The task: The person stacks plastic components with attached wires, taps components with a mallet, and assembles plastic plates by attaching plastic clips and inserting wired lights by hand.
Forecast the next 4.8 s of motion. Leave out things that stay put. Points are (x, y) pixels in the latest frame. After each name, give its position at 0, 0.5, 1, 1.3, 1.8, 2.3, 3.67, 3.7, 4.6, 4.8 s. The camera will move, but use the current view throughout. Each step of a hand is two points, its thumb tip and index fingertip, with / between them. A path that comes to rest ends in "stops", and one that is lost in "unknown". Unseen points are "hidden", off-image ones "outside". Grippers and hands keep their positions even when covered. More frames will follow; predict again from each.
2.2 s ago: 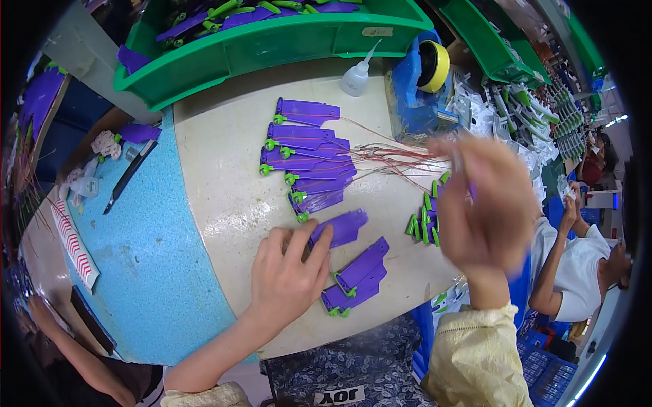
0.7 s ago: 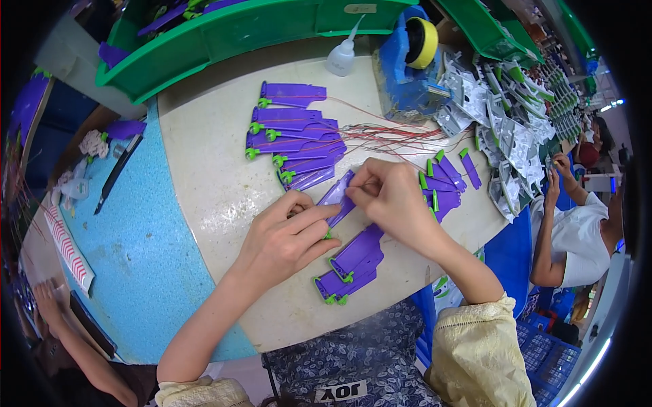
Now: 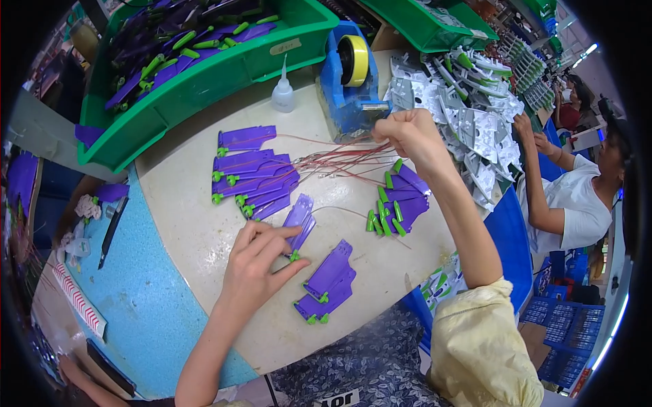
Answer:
purple plastic plate with green clip: (297, 222) (285, 231) (263, 221) stops
purple plastic plate with green clip: (328, 270) (328, 270) (335, 260) (301, 244) (301, 248) (297, 247) (308, 230) (307, 228) (303, 233) (299, 233)
small light with thin red wire: (348, 211) (337, 206) (328, 200) (328, 200) (328, 200) (328, 200) hidden hidden hidden hidden
small light with thin red wire: hidden hidden (319, 154) (358, 196) (352, 208) (346, 204) (340, 180) (341, 177) (331, 179) (328, 180)
left hand: (302, 263)/(287, 251) (302, 263)/(293, 246) (332, 290)/(328, 272) (296, 268)/(286, 237) (302, 270)/(286, 237) (301, 268)/(286, 244) (311, 270)/(294, 262) (312, 271)/(296, 262) (313, 264)/(299, 216) (307, 266)/(297, 253)
right hand: (373, 129)/(379, 141) (312, 249)/(295, 239) (310, 155)/(309, 152) (312, 246)/(315, 243) (311, 265)/(303, 262) (307, 259)/(301, 257) (325, 218)/(330, 215) (325, 219)/(329, 215) (315, 261)/(302, 251) (314, 258)/(300, 246)

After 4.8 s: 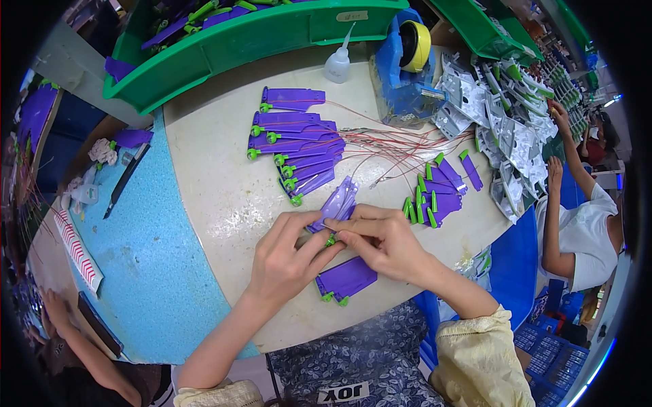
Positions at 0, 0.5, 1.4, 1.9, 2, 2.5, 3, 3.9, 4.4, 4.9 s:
purple plastic plate with green clip: (335, 207) (328, 203) (307, 184) stops
purple plastic plate with green clip: (345, 276) (345, 276) (340, 223) (337, 212) (339, 212) (336, 207) (336, 211) (327, 190) stops
purple plastic plate with green clip: (356, 285) (356, 285) (356, 285) (356, 285) (356, 285) (356, 285) (356, 285) (364, 265) (340, 233) (338, 233)
small light with thin red wire: hidden hidden hidden (389, 175) (386, 171) (384, 174) (375, 176) stops
small light with thin red wire: hidden hidden hidden hidden hidden hidden hidden (394, 168) (439, 242) (407, 210)
left hand: (333, 244)/(328, 227) (315, 235)/(318, 207) (333, 249)/(324, 210) (333, 248)/(317, 243) (333, 248)/(317, 243) (335, 246)/(318, 241) (332, 248)/(331, 213) (343, 268)/(339, 237) (328, 256)/(331, 226) (334, 258)/(323, 221)
right hand: (343, 237)/(330, 221) (380, 176)/(383, 164) (344, 244)/(343, 242) (353, 210)/(361, 210) (357, 202)/(363, 203) (427, 82)/(431, 89) (375, 198)/(372, 204) (389, 169)/(388, 156) (365, 243)/(354, 234) (345, 257)/(340, 252)

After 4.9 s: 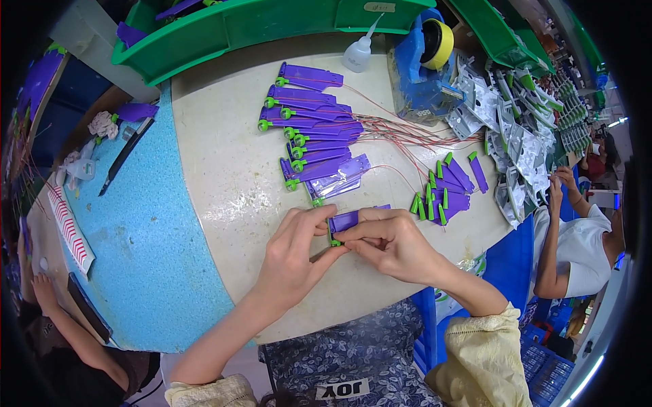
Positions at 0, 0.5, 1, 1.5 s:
purple plastic plate with green clip: (352, 222) (349, 210) stops
small light with thin red wire: (418, 206) (390, 178) (400, 178) (401, 180)
left hand: (339, 249)/(333, 209) (341, 245)/(329, 234) (341, 249)/(321, 240) (345, 245)/(350, 192)
right hand: (351, 248)/(346, 243) (366, 204)/(375, 206) (461, 78)/(452, 89) (366, 239)/(351, 226)

